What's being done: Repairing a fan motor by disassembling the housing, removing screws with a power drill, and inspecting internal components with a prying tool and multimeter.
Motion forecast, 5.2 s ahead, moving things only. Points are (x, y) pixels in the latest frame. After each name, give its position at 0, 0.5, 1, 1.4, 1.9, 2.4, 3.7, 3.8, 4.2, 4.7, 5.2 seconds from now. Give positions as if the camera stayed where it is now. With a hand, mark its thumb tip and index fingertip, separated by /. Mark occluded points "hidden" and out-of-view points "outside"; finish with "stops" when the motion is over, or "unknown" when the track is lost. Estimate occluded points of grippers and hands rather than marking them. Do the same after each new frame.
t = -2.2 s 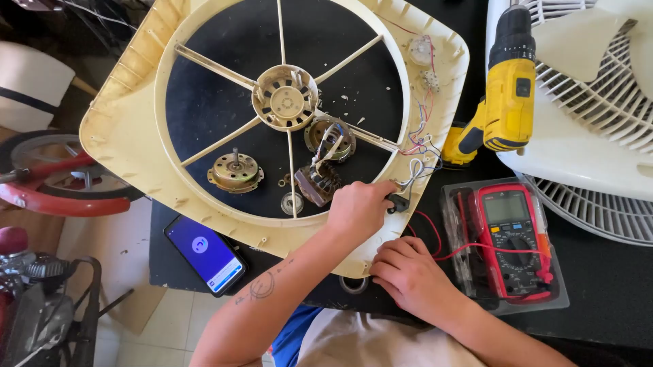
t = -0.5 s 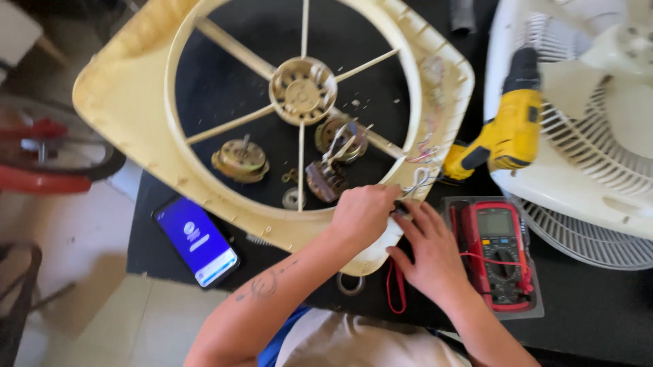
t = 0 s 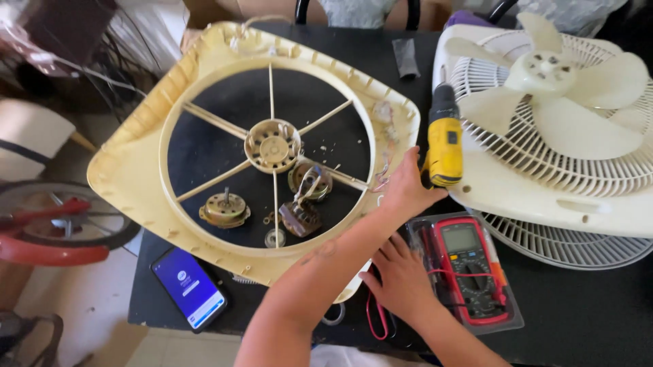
yellow cordless drill: (444, 143) (430, 135) (377, 194) (324, 258) (337, 247) stops
left hand: (445, 193)/(417, 148) (446, 164)/(432, 154) (381, 219)/(371, 188) (317, 290)/(292, 276) (334, 271)/(303, 262) (334, 271)/(305, 264) (332, 276)/(307, 266) (331, 277)/(308, 268) (331, 277)/(309, 263) stops

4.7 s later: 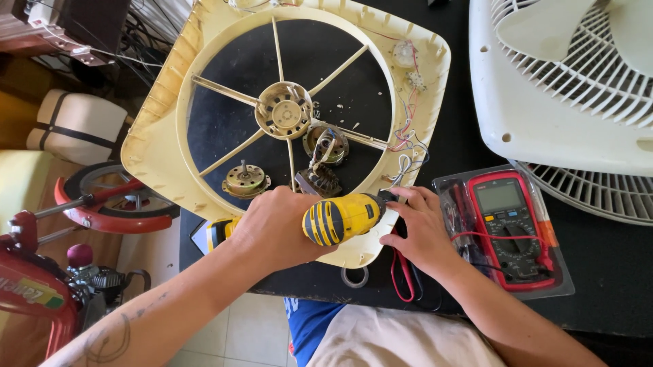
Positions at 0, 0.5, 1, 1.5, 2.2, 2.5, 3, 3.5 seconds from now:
yellow cordless drill: (338, 219) (339, 219) (341, 219) (355, 209) (384, 200) (386, 188) (388, 186) (375, 196)
left hand: (339, 242)/(320, 232) (337, 240)/(321, 230) (339, 243)/(323, 229) (351, 232)/(328, 225) (372, 225)/(351, 212) (373, 218)/(352, 203) (373, 217)/(357, 201) (360, 225)/(341, 212)

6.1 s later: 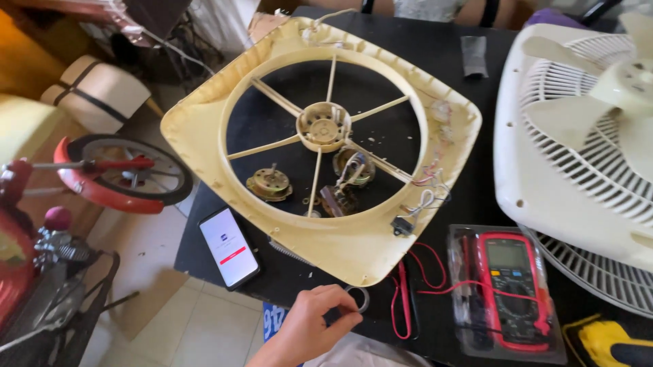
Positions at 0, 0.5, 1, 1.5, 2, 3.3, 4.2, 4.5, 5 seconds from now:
motor stator with wires: (339, 200) (339, 200) (339, 200) (346, 200) (343, 204) (343, 209) (347, 209) (350, 208) (351, 196)
left hand: (360, 316)/(358, 313) (341, 310)/(340, 309) (327, 301)/(321, 300) (321, 302)/(318, 279) (316, 270)/(312, 267) (343, 178)/(345, 177) (339, 194)/(343, 189) (337, 197)/(342, 185) (347, 204)/(344, 184)

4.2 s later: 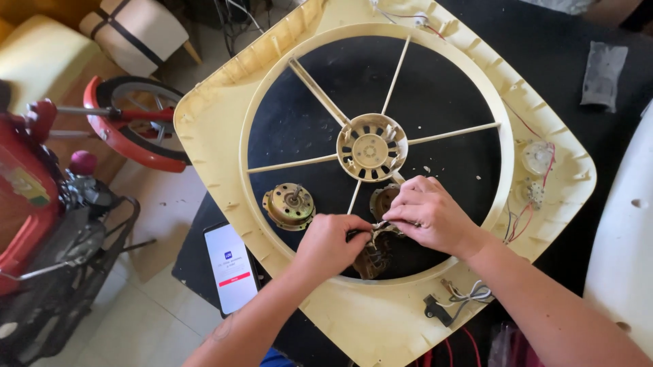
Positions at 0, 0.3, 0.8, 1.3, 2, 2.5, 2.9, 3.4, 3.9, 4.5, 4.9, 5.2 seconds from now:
motor stator with wires: (372, 257) (376, 259) (379, 245) stops
left hand: (367, 237)/(372, 230) (363, 247)/(373, 230) (373, 258)/(375, 230) (377, 260)/(375, 231) (378, 262)/(374, 231) (377, 261)/(373, 231) (378, 261)/(375, 232) (379, 261)/(376, 232) (378, 262)/(375, 231) (376, 260)/(374, 232) (375, 261)/(374, 232) (370, 261)/(367, 239)

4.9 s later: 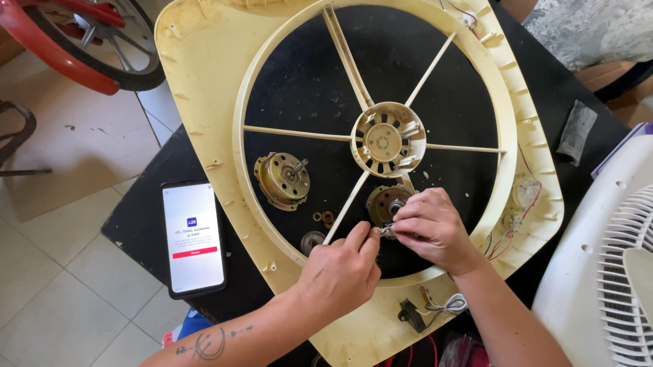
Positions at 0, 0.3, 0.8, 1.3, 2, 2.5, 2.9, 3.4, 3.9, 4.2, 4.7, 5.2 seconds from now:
metal utility knife: hidden hidden hidden (269, 270) (286, 356) (253, 350) (164, 227) (190, 189) (200, 211) (274, 254) (323, 283) (344, 332)
motor stator with wires: (384, 245) (381, 244) (367, 253) (365, 247) (365, 243) (363, 246) (363, 245) (361, 248) (363, 253) stops
left hand: (373, 260)/(377, 230) (371, 261)/(375, 237) (244, 296)/(253, 298) (259, 317)/(283, 277) (269, 339)/(271, 347) outside/(222, 354) (179, 243)/(169, 228) (198, 208)/(192, 199) (211, 233)/(199, 210) (274, 274)/(278, 247) (315, 301)/(325, 269) (346, 340)/(365, 321)

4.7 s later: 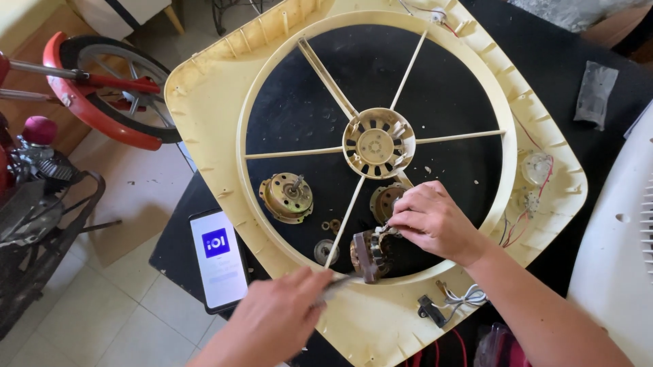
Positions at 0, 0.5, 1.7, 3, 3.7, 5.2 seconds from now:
metal utility knife: (332, 287) (361, 333) stops
left hand: (325, 305)/(333, 274) (365, 342)/(382, 322) (381, 227)/(382, 225) (374, 231)/(379, 225) (375, 235)/(377, 229) (377, 230)/(372, 218)

